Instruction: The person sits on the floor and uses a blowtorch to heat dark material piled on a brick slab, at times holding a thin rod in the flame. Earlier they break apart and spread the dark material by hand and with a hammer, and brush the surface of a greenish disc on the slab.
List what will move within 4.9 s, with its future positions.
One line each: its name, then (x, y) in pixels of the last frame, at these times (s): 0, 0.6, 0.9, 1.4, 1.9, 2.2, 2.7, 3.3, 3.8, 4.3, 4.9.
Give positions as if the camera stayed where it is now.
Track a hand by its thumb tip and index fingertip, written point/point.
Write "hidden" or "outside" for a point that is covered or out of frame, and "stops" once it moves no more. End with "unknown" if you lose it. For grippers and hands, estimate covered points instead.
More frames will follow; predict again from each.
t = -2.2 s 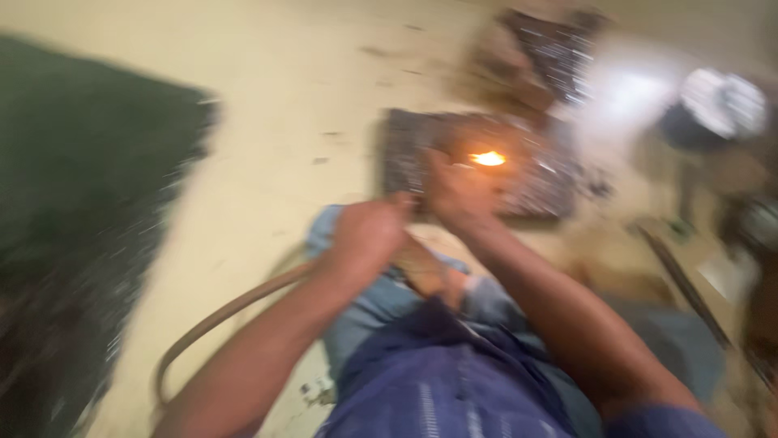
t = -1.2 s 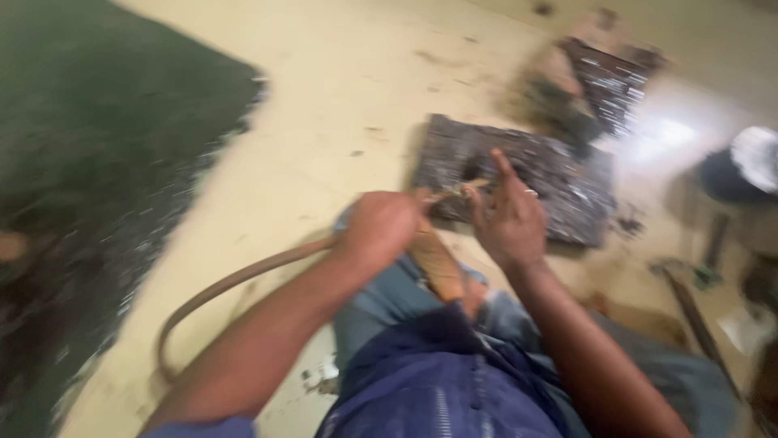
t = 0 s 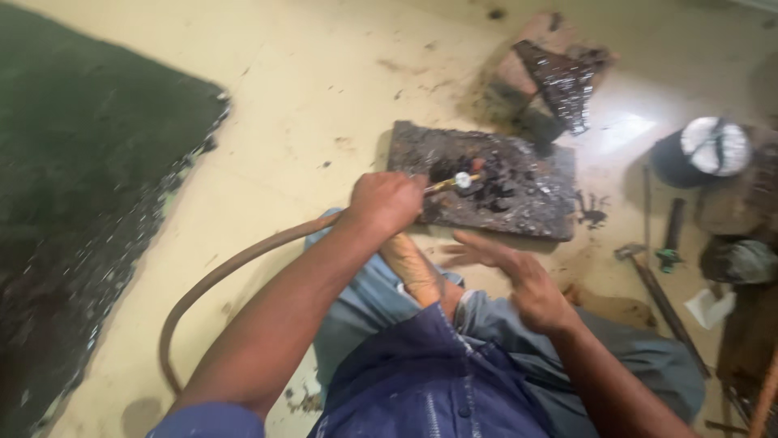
brass blowtorch with hose: (438, 187) (429, 195) (453, 198) (456, 186) (454, 182) (461, 191) (465, 189) (483, 197) (465, 195) (464, 196) (472, 186)
left hand: (417, 204)/(412, 194) (415, 217)/(401, 203) (430, 226)/(417, 204) (435, 211)/(419, 188) (437, 207)/(422, 185) (439, 216)/(426, 194) (444, 215)/(429, 192) (467, 198)/(460, 194) (446, 194)/(441, 192) (449, 212)/(441, 197) (441, 209)/(431, 189)
right hand: (505, 294)/(458, 231) (490, 312)/(430, 234) (550, 276)/(559, 263) (641, 278)/(655, 272) (651, 263)/(653, 265) (657, 268)/(659, 267) (647, 265)/(661, 263) (497, 167)/(511, 182) (486, 174)/(496, 171) (482, 174)/(508, 161) outside

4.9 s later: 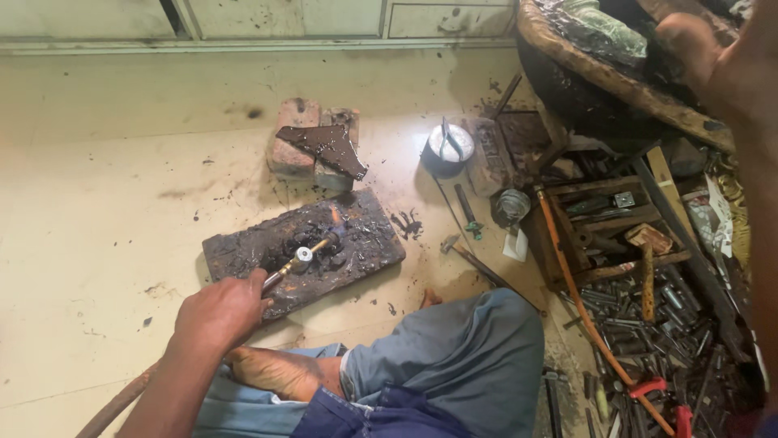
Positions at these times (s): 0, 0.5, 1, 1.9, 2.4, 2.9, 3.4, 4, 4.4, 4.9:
brass blowtorch with hose: (287, 268) (275, 268) (285, 270) (274, 286) (267, 274) (281, 266) (223, 289) (288, 278) (269, 277) (265, 271)
thin metal rod with looped end: (451, 209) (451, 209) (451, 209) (451, 209) (451, 209) (451, 209) (451, 209) (458, 214) (467, 222) (466, 221)
left hand: (269, 302)/(252, 290) (258, 302)/(247, 283) (265, 306)/(250, 292) (254, 316)/(242, 304) (252, 303)/(236, 295) (264, 298)/(249, 288) (203, 324)/(187, 319) (266, 312)/(256, 299) (250, 309)/(236, 298) (245, 306)/(231, 295)
right hand: (686, 37)/outside (665, 72)/(692, 33) (639, 82)/(661, 46) (451, 254)/(447, 250) (469, 239)/(474, 237) (473, 240)/(474, 232) (475, 239)/(477, 234) (486, 241)/(490, 240) stops

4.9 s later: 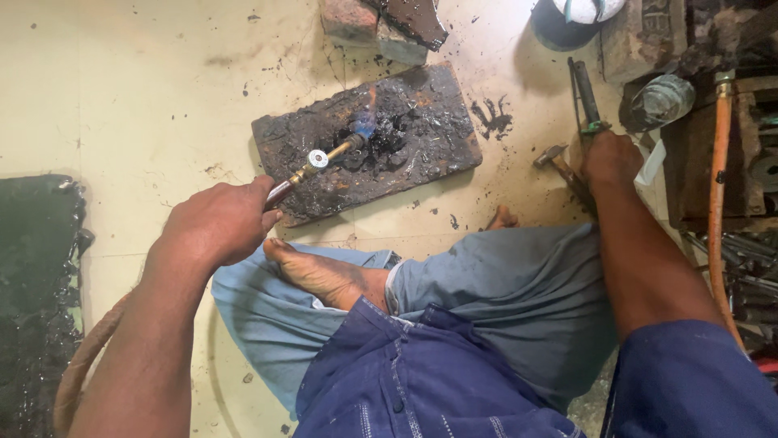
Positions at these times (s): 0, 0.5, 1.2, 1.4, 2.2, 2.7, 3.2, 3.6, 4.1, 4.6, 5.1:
brass blowtorch with hose: (298, 176) (306, 187) (296, 182) (305, 186) (327, 185) (327, 193) (291, 197) (302, 201) (250, 211) (261, 216) (264, 214)
thin metal rod with looped end: (577, 119) (615, 101) (493, 150) (458, 164) (460, 179) (466, 187) (456, 190) (447, 193) (376, 184) (420, 202) (410, 210)
left hand: (275, 216)/(262, 200) (281, 229)/(271, 208) (276, 222)/(264, 207) (280, 230)/(268, 212) (303, 227)/(291, 205) (301, 232)/(293, 208) (271, 236)/(260, 219) (276, 245)/(269, 222) (221, 255)/(214, 239) (239, 256)/(230, 237) (241, 257)/(230, 244)
right hand: (594, 147)/(599, 145) (614, 146)/(617, 133) (480, 183)/(465, 170) (482, 176)/(471, 162) (497, 194)/(485, 177) (507, 206)/(492, 188) (496, 205)/(483, 189) (485, 205)/(476, 192) (413, 192)/(394, 178) (458, 213)/(447, 197) (457, 227)/(433, 205)

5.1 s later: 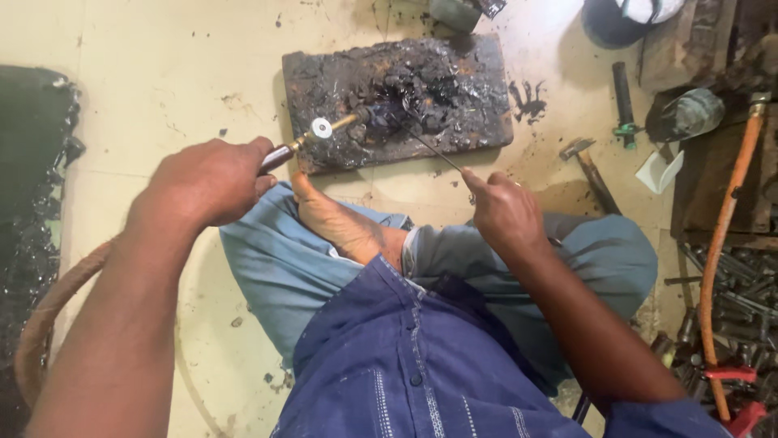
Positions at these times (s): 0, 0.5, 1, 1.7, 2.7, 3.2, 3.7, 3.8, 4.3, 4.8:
brass blowtorch with hose: (299, 142) (322, 141) (330, 142) (331, 141) (308, 129) (326, 130) (326, 126) (325, 125) (358, 124) (361, 133)
thin metal rod with looped end: (455, 164) (481, 155) (478, 176) (526, 143) (534, 138) (534, 144) (540, 131) (555, 129) (523, 152) (541, 160)
left hand: (269, 182)/(257, 168) (290, 177)/(285, 155) (298, 178)/(293, 158) (297, 180)/(293, 154) (274, 169)/(262, 152) (295, 169)/(283, 148) (293, 167)/(285, 140) (293, 168)/(284, 145) (322, 164)/(315, 140) (327, 172)/(321, 146)
right hand: (485, 196)/(464, 171) (503, 181)/(493, 162) (492, 200)/(480, 179) (549, 149)/(547, 145) (564, 149)/(552, 149) (554, 154)/(542, 156) (561, 137)/(548, 141) (574, 137)/(563, 140) (529, 161)/(534, 155) (551, 179)/(557, 162)

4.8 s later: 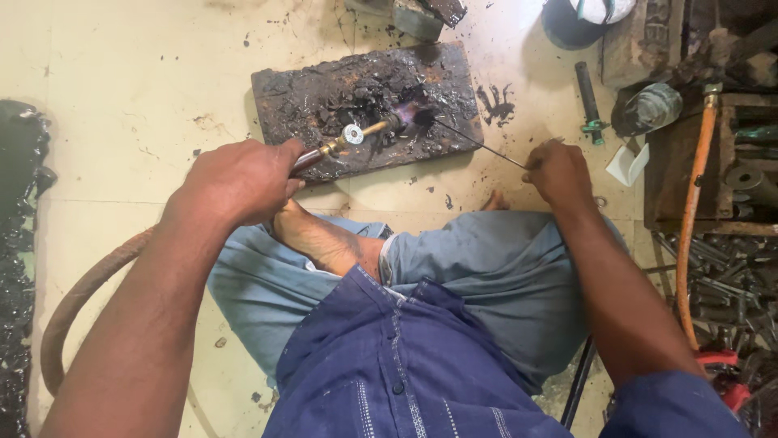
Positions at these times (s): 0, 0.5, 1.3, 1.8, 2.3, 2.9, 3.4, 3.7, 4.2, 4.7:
brass blowtorch with hose: (328, 147) (335, 148) (318, 145) (308, 145) (325, 150) (309, 149) (299, 149) (300, 147) (292, 144) (300, 145)
thin metal rod with looped end: (513, 162) (512, 155) (500, 145) (497, 163) (517, 143) (515, 141) (523, 140) (522, 137) (479, 148) (491, 150)
left hand: (296, 188)/(289, 163) (303, 187)/(295, 164) (286, 187)/(282, 162) (277, 187)/(267, 166) (289, 188)/(287, 164) (277, 192)/(270, 166) (266, 189)/(261, 169) (264, 180)/(258, 167) (261, 181)/(251, 162) (273, 184)/(260, 164)
right hand: (524, 180)/(528, 163) (526, 160)/(523, 162) (510, 155)/(504, 147) (509, 171)/(514, 165) (533, 150)/(526, 145) (522, 145)/(523, 144) (546, 149)/(544, 147) (541, 146)/(532, 147) (484, 158)/(489, 153) (497, 162)/(500, 150)

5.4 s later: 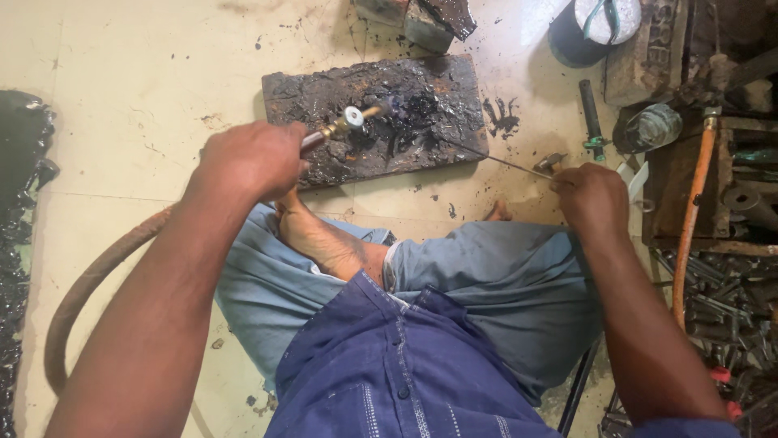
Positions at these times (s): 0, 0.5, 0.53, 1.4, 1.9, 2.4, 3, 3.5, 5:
brass blowtorch with hose: (329, 129) (322, 122) (320, 123) (284, 136) (261, 146) (274, 153) (308, 151) (303, 156) (373, 179)
thin metal rod with looped end: (530, 172) (481, 150) (479, 151) (436, 163) (420, 191) (464, 161) (477, 203) (446, 200) hidden
left hand: (304, 168)/(291, 148) (297, 161)/(283, 142) (295, 160)/(281, 141) (257, 171)/(247, 153) (230, 185)/(218, 174) (243, 189)/(234, 178) (278, 190)/(268, 170) (271, 194)/(261, 175) (343, 190)/(341, 187)
right hand: (554, 183)/(555, 177) (495, 159)/(489, 156) (493, 161)/(488, 158) (452, 180)/(445, 176) (439, 204)/(431, 195) (479, 175)/(475, 171) (495, 216)/(491, 211) (467, 258)/(464, 233) (382, 144)/(399, 154)

